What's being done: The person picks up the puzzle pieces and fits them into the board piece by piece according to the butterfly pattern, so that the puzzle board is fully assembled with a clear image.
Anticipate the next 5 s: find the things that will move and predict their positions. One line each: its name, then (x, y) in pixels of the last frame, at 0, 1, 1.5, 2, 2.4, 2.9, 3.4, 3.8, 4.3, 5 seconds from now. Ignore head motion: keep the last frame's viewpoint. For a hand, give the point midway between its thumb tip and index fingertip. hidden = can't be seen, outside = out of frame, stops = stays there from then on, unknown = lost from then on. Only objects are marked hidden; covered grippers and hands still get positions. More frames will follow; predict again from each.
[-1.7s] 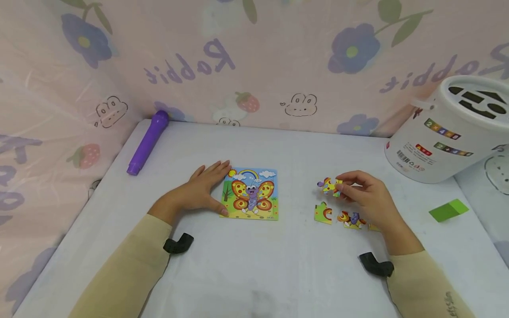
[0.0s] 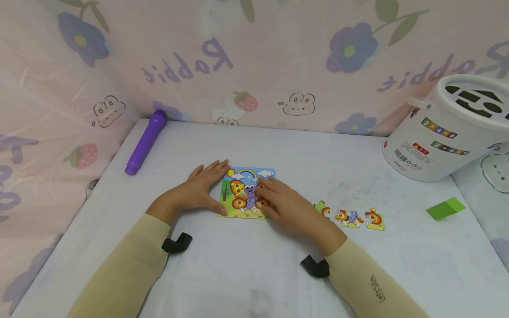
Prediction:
green corner puzzle piece: (322, 209) (322, 209) (322, 209) (322, 209) (322, 209) (322, 211) (312, 208) (281, 208) (249, 204) (231, 205)
right hand: (262, 199) (257, 202) (287, 169) (343, 169) (341, 181) (326, 211) (316, 203) (287, 203) (252, 198) (237, 208)

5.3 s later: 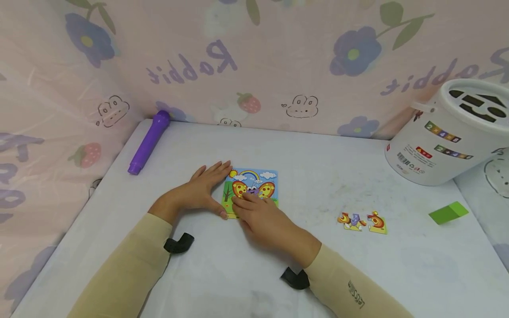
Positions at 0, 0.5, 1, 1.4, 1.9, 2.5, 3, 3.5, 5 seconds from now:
purple butterfly body puzzle piece: (352, 221) (352, 221) (352, 221) (352, 221) (352, 221) (353, 221) (344, 213) (306, 213) (250, 207)
right hand: (237, 215) (240, 209) (288, 193) (348, 187) (374, 188) (361, 223) (354, 210) (317, 214) (249, 220)

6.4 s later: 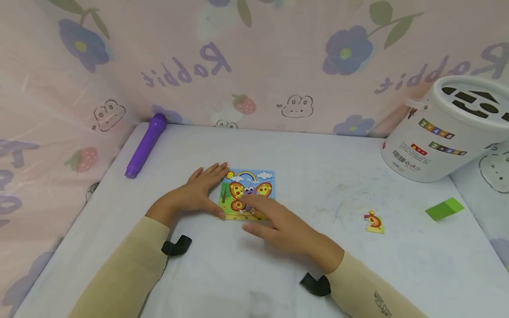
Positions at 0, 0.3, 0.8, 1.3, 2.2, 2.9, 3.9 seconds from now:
orange wing corner puzzle piece: (374, 223) (374, 223) (374, 223) (374, 223) (370, 217) (315, 197) (264, 206)
right hand: (243, 214) (277, 194) (368, 185) (409, 193) (380, 216) (322, 196) (270, 208)

